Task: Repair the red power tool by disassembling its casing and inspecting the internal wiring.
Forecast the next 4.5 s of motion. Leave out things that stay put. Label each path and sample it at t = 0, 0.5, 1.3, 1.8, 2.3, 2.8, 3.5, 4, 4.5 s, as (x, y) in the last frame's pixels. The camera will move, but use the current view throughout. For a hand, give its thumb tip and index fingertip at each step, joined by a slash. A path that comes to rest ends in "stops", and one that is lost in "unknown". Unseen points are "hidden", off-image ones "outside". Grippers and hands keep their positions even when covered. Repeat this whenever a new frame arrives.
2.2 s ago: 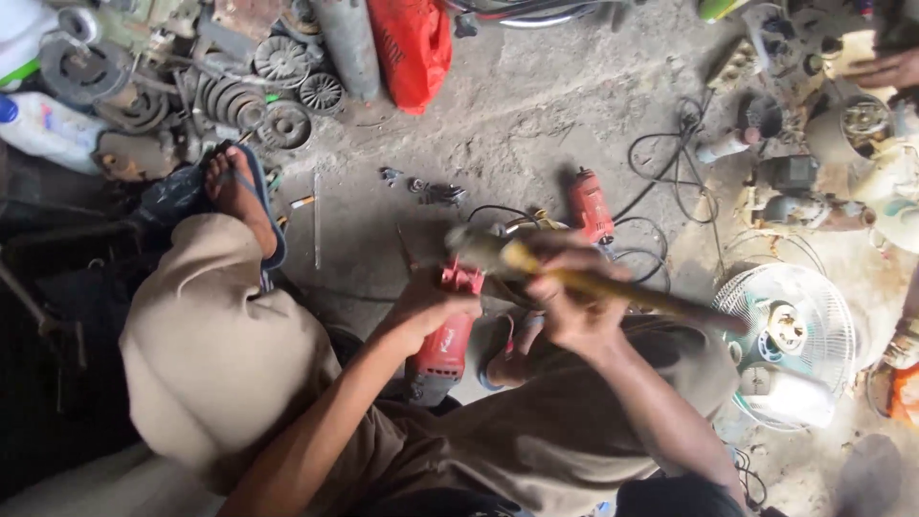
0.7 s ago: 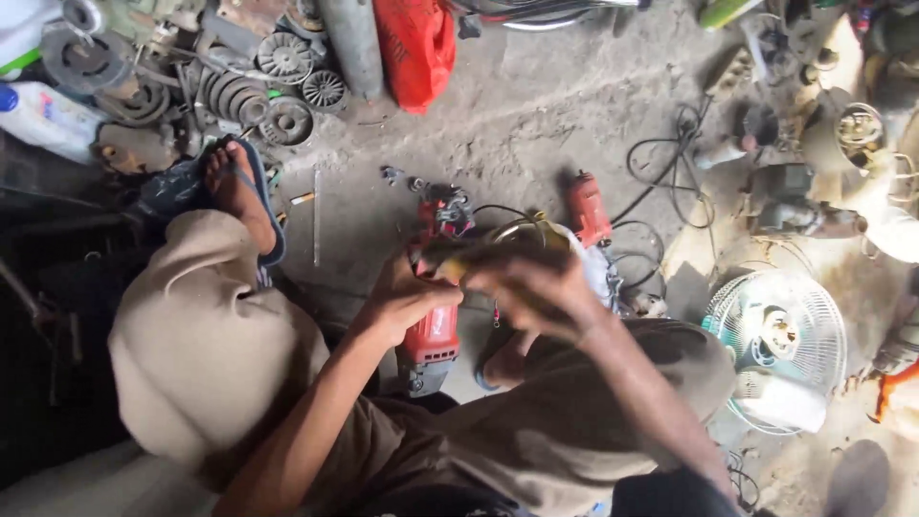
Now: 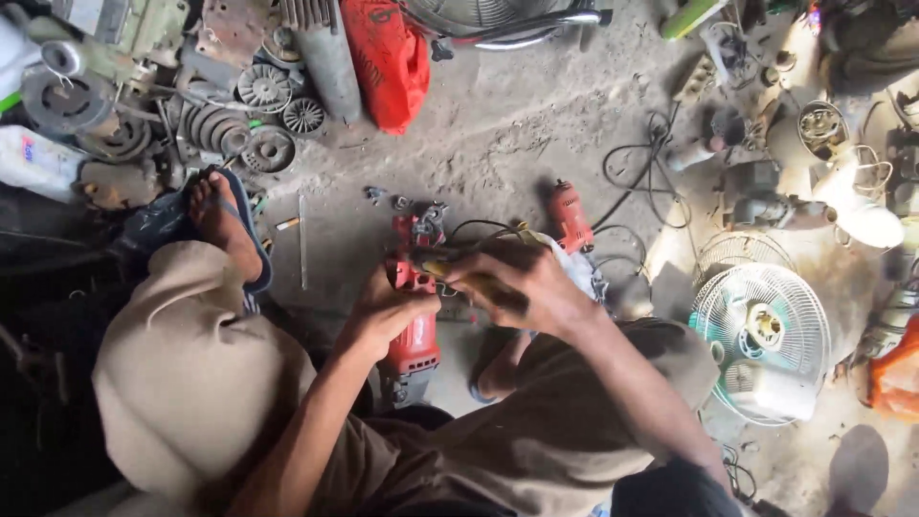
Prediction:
red power tool body: (412, 316) (411, 290) (411, 288) (415, 282) (420, 281) (419, 285) (421, 287) (412, 298) (410, 299)
yellow-handled paintbrush: (467, 277) (476, 262) (484, 255) (489, 261) (509, 267) (500, 265) (503, 283) (476, 294) (484, 292)
left hand: (448, 302)/(427, 282) (435, 295)/(418, 261) (443, 293)/(427, 255) (438, 300)/(414, 249) (454, 296)/(428, 254) (442, 306)/(425, 262) (445, 304)/(432, 273) (441, 300)/(428, 262) (435, 305)/(419, 256)
right hand: (454, 284)/(450, 283) (459, 288)/(470, 266) (462, 269)/(471, 242) (469, 276)/(474, 250) (484, 278)/(486, 250) (475, 277)/(478, 253) (479, 320)/(482, 296) (478, 306)/(463, 296) (478, 316)/(470, 295)

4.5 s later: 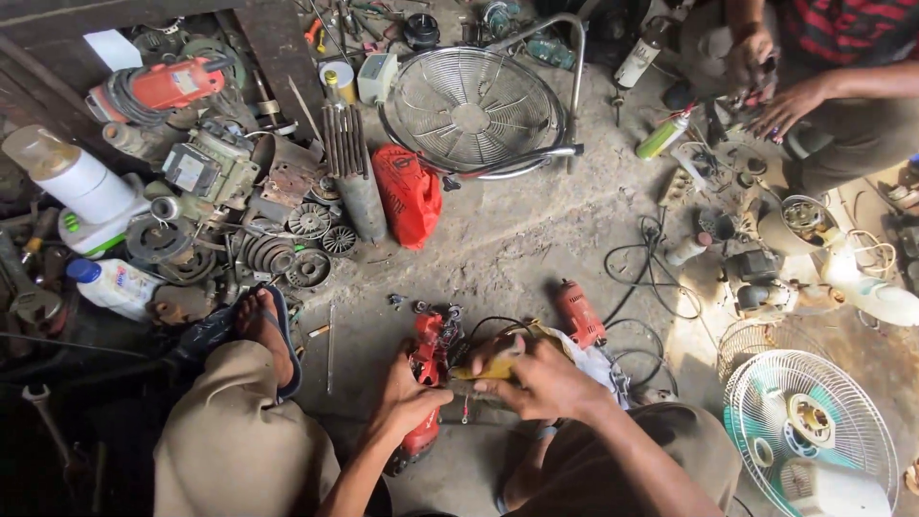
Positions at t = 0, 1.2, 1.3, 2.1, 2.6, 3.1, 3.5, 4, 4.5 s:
red power tool body: (425, 385) (425, 400) (428, 402) (434, 399) (431, 396) (425, 400) stops
left hand: (447, 390)/(433, 346) (453, 395)/(448, 377) (454, 399)/(443, 369) (461, 395)/(443, 371) (458, 391)/(442, 369) (457, 391)/(449, 374) (452, 391)/(448, 369) (442, 398)/(416, 374) (446, 402)/(426, 371)
right hand: (482, 390)/(474, 370) (482, 376)/(450, 368) (474, 392)/(455, 374) (490, 367)/(460, 354) (478, 366)/(460, 353) (456, 378)/(452, 361) (455, 384)/(449, 354) (447, 386)/(438, 364) (456, 375)/(441, 355)

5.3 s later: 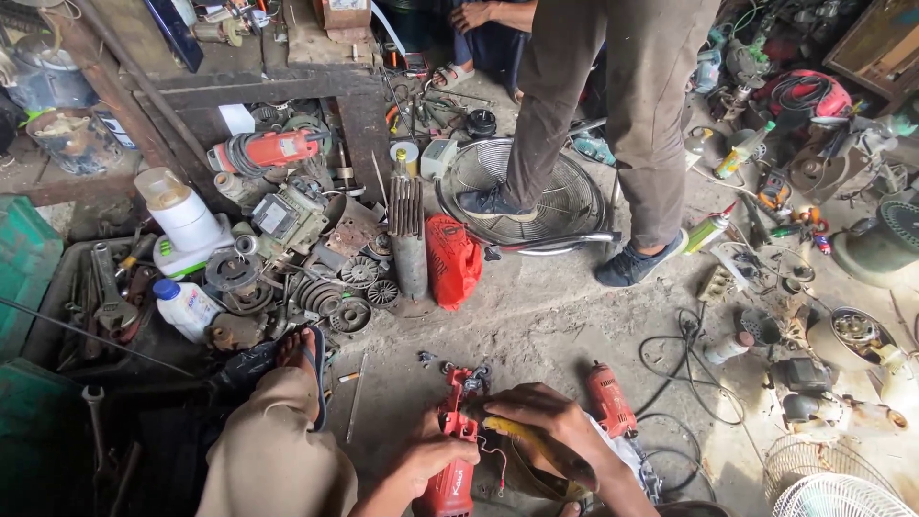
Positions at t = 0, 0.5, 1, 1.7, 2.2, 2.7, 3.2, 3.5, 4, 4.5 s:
yellow-handled paintbrush: (528, 438) (522, 443) (534, 435) (531, 432) (528, 425) (552, 415) (551, 415) (545, 418) (532, 416) (555, 410)
left hand: (475, 461)/(458, 429) (476, 452)/(465, 419) (483, 458)/(476, 443) (495, 472)/(483, 443) (494, 457)/(487, 429) (494, 446)/(487, 412) (490, 450)/(484, 419) (484, 453)/(480, 422) (493, 446)/(484, 418) (486, 454)/(481, 422)
right hand: (505, 423)/(484, 408) (494, 439)/(481, 416) (502, 432)/(496, 410) (497, 425)/(490, 404) (492, 430)/(494, 408) (525, 439)/(520, 416) (515, 438)/(510, 420) (512, 439)/(508, 418) (491, 428)/(500, 410) (516, 434)/(514, 403)

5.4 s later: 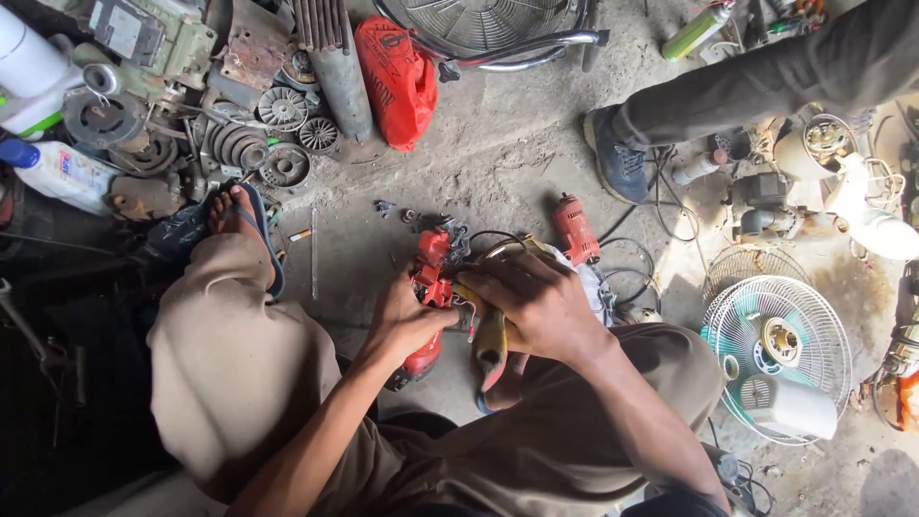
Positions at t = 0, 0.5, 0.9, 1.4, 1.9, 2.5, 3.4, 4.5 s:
red power tool body: (428, 309) (427, 314) (429, 312) (418, 296) (418, 303) (431, 287) (418, 298) (425, 298)
yellow-handled paintbrush: (490, 325) (491, 304) (489, 305) (497, 280) (488, 302) (480, 291) (487, 310) (453, 302)
right hand: (480, 299)/(463, 277) (471, 300)/(455, 275) (468, 304)/(458, 282) (497, 307)/(526, 296) (490, 282)/(479, 266) (459, 295)/(457, 276) (490, 316)/(461, 267) (473, 342)/(468, 292)

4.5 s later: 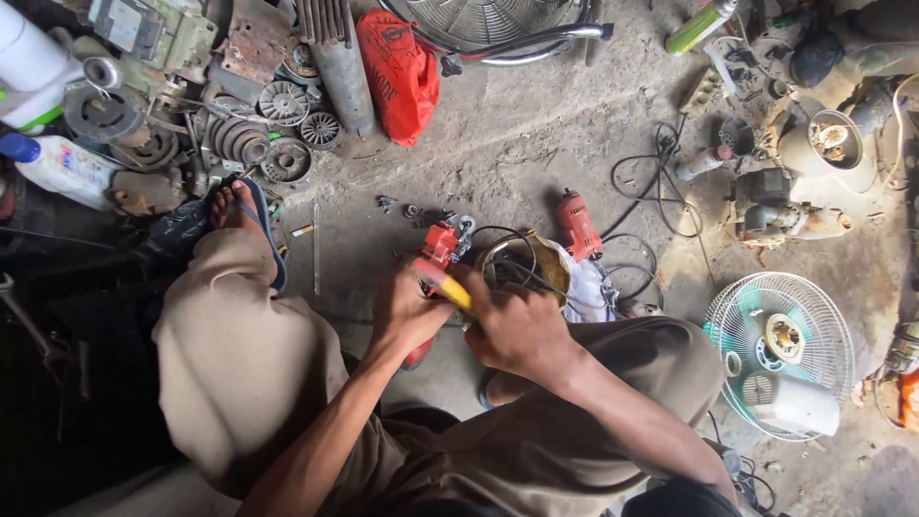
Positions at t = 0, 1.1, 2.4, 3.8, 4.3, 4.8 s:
red power tool body: (429, 292) (426, 285) (430, 304) (431, 311) (431, 311) (439, 320)
yellow-handled paintbrush: (458, 294) (472, 297) (529, 289) (514, 304) (505, 301) (539, 312)
left hand: (459, 304)/(452, 278) (446, 307)/(435, 271) (458, 322)/(451, 289) (462, 324)/(455, 296) (450, 324)/(446, 305) (470, 330)/(464, 289)
right hand: (478, 334)/(472, 285) (461, 309)/(452, 295) (501, 311)/(500, 278) (482, 319)/(488, 298) (497, 334)/(515, 320) (491, 322)/(489, 311)

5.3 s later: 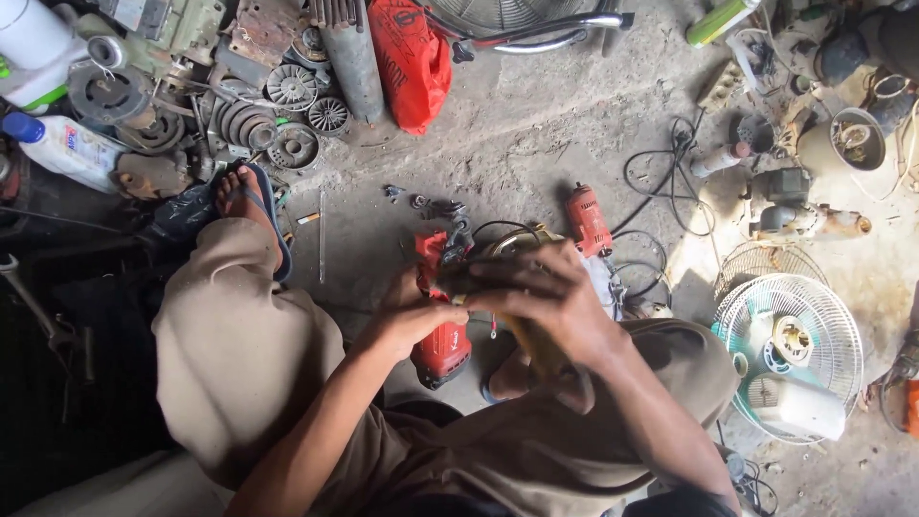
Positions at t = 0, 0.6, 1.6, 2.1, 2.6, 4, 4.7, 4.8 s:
red power tool body: (441, 309) (435, 297) (443, 312) (442, 308) (440, 305) (446, 281) stops
yellow-handled paintbrush: (528, 330) (507, 327) (524, 297) (521, 300) (523, 295) (525, 264) (515, 276) (492, 291)
left hand: (469, 322)/(463, 283) (456, 304)/(451, 275) (459, 319)/(458, 292) (464, 316)/(458, 293) (462, 318)/(458, 292) (460, 299)/(442, 264) stops
right hand: (494, 360)/(463, 300) (493, 280)/(483, 274) (548, 350)/(481, 271) (551, 361)/(486, 284) (488, 289)/(487, 286) (504, 283)/(508, 267) (483, 286)/(490, 278) (479, 298)/(480, 288)

